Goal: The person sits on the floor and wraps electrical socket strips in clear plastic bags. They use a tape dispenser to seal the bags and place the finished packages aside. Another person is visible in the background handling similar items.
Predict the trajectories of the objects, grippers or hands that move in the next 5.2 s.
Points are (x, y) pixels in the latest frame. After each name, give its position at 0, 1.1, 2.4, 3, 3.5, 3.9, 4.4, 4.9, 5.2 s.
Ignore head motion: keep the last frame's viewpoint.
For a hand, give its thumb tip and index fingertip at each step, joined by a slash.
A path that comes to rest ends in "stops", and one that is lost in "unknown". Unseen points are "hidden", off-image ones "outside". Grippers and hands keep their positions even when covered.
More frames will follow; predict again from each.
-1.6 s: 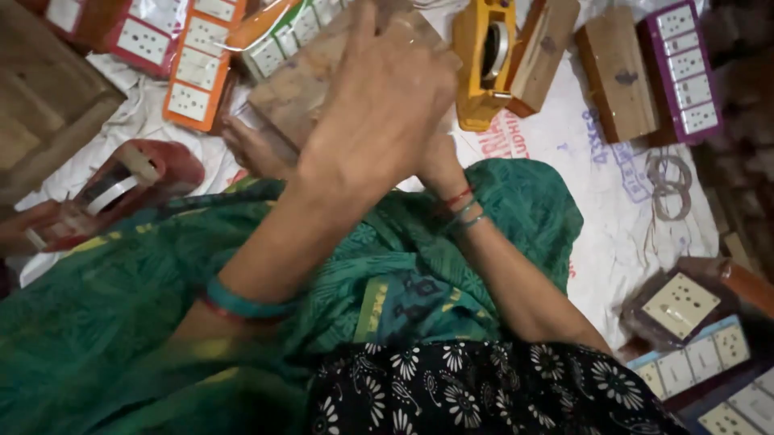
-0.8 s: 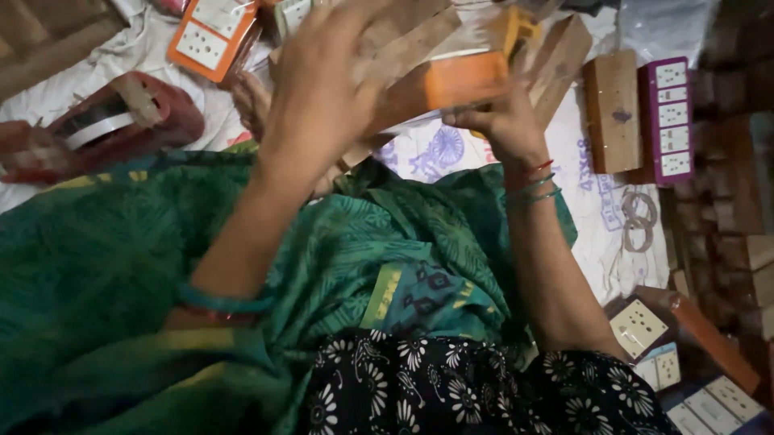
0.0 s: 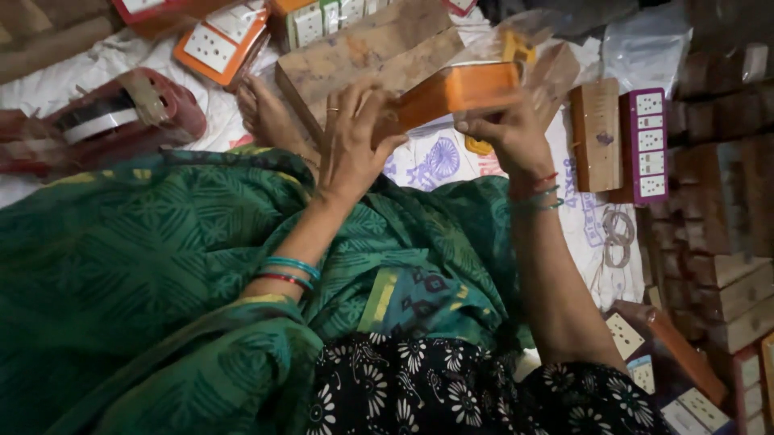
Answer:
orange socket strip in clear plastic bag: (445, 97) (470, 130) hidden hidden (387, 110) (395, 108) (388, 102) stops
left hand: (411, 135)/(389, 84) (455, 119)/(463, 112) (464, 121)/(454, 94) (490, 99)/(476, 84) (484, 103)/(503, 79) (494, 107)/(492, 102) (367, 141)/(360, 70) (380, 150)/(346, 85) (371, 144)/(347, 86)
right hand: (459, 125)/(464, 99) (470, 119)/(483, 112) (494, 90)/(509, 46) (409, 109)/(414, 77) (415, 110)/(422, 78) (413, 105)/(425, 68) (391, 121)/(412, 87) (411, 128)/(423, 90) (411, 128)/(410, 91)

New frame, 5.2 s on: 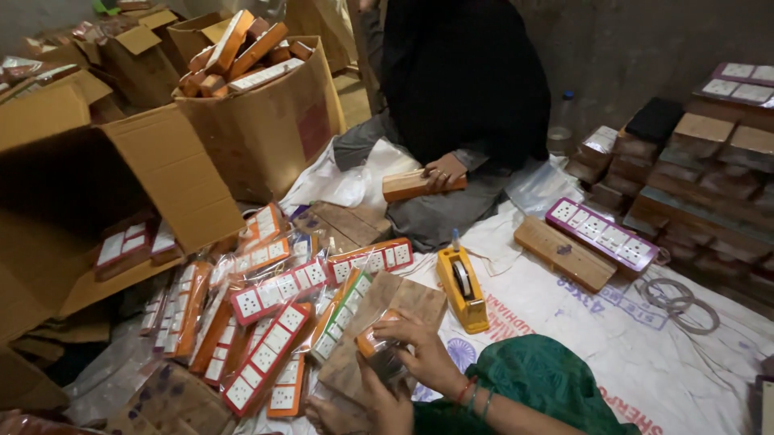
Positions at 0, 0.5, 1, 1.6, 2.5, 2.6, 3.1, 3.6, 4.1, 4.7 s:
left hand: (400, 378)/(356, 353) (364, 365)/(344, 325) (363, 335)/(369, 321) (378, 325)/(375, 318) (381, 321)/(376, 308) (382, 320)/(376, 308) (379, 320)/(377, 308) (403, 351)/(378, 311) (375, 345)/(377, 324) (375, 317)/(371, 312)
right hand: (398, 353)/(379, 334) (402, 355)/(377, 336) (400, 354)/(378, 338) (398, 348)/(383, 336) (397, 343)/(389, 343) (398, 342)/(390, 341) (366, 331)/(366, 286) (382, 319)/(373, 289) (384, 312)/(382, 298) (384, 316)/(383, 304)

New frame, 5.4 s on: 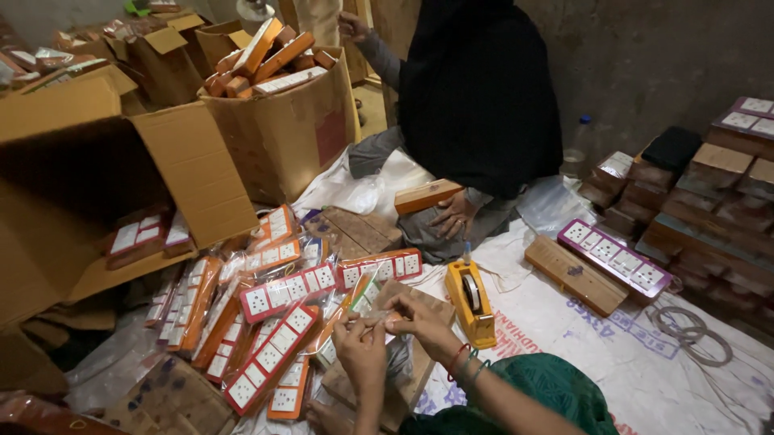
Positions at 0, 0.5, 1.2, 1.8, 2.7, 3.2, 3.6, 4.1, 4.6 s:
yellow tape dispenser: (469, 302) (469, 302) (469, 302) (469, 302) (469, 302) (469, 302) (474, 313) (494, 303) (493, 298)
left hand: (382, 325)/(374, 322) (376, 324)/(375, 320) (379, 336)/(337, 305) (376, 341)/(344, 313) (390, 340)/(385, 335) (373, 345)/(373, 339) (383, 350)/(381, 346) (396, 345)/(392, 346) (381, 352)/(380, 353)
right hand: (388, 328)/(386, 311) (388, 324)/(388, 311) (386, 327)/(382, 316) (389, 328)/(381, 326) (418, 348)/(393, 337) (501, 305)/(510, 299) (476, 319)/(494, 317) (514, 296)/(528, 293) (503, 292)/(507, 294)

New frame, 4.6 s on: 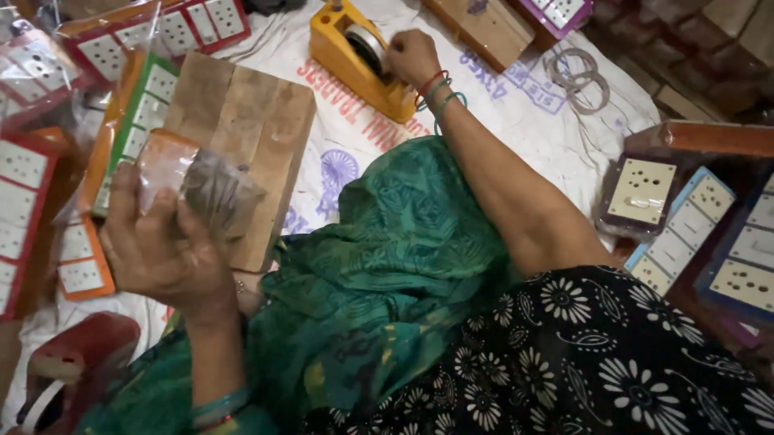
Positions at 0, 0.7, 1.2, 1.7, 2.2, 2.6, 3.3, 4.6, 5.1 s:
orange socket strip in clear plastic bag: (193, 179) (198, 161) (197, 160) (209, 139) (197, 147) (192, 164) (187, 164) (200, 141) (145, 236)
yellow tape dispenser: (360, 58) (358, 57) (353, 72) stops
left hand: (174, 196)/(172, 200) (197, 175)/(190, 177) (215, 165)/(204, 160) (222, 172)/(179, 154) (218, 167)/(180, 139) (206, 186)/(166, 159) (198, 177)/(156, 155) (213, 179)/(150, 140) (131, 277)/(26, 257)
right hand: (374, 45)/(380, 46) (392, 91)/(389, 92) (183, 138)/(184, 115) (237, 146)/(259, 126) (402, 42)/(408, 37) (389, 56)/(392, 54) (406, 106)/(405, 108) (219, 156)/(251, 144) (311, 211)/(316, 196)

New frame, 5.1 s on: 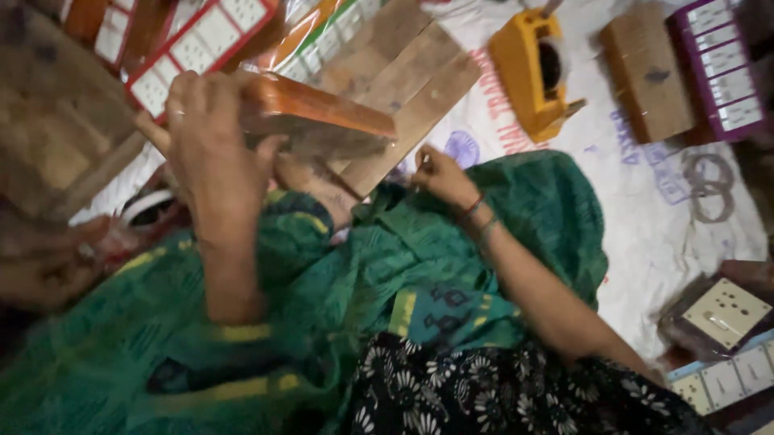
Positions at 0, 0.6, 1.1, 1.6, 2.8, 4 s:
orange socket strip in clear plastic bag: (312, 118) (402, 123) (393, 132) (394, 102) (387, 98) (365, 67)
left hand: (278, 146)/(232, 83) (350, 177)/(315, 142) (402, 142)/(397, 97) (402, 118)/(378, 63) (429, 110)/(418, 56) (305, 37)/(283, 1)
right hand: (407, 179)/(418, 168) (402, 173)/(405, 165) (391, 175)/(389, 161) (395, 161)/(421, 115) (438, 141)/(442, 105) (366, 29)/(349, 15)

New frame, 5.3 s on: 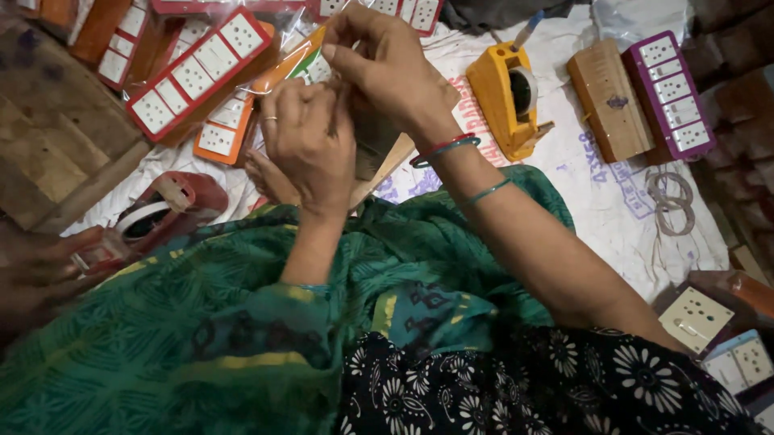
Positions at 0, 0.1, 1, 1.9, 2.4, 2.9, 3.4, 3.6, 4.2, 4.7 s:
orange socket strip in clear plastic bag: (363, 115) (366, 113) (398, 132) (389, 129) (420, 128) (410, 127) (407, 134) (391, 126) (361, 103) (350, 109)
left hand: (341, 97)/(332, 94) (352, 106)/(338, 95) (374, 125)/(373, 105) (363, 125)/(360, 113) (404, 117)/(363, 56) (412, 118)/(363, 53) (392, 117)/(396, 88) (366, 113)/(370, 86) (351, 87)/(320, 62) (324, 71)/(316, 64)
right hand: (327, 53)/(330, 47) (325, 42)/(328, 43) (528, 102)/(531, 99) (514, 149)/(508, 156) (467, 101)/(457, 99) (408, 111)/(412, 96) (401, 110)/(427, 90) (392, 113)/(425, 103) (364, 102)/(384, 61) (377, 79)/(383, 47)

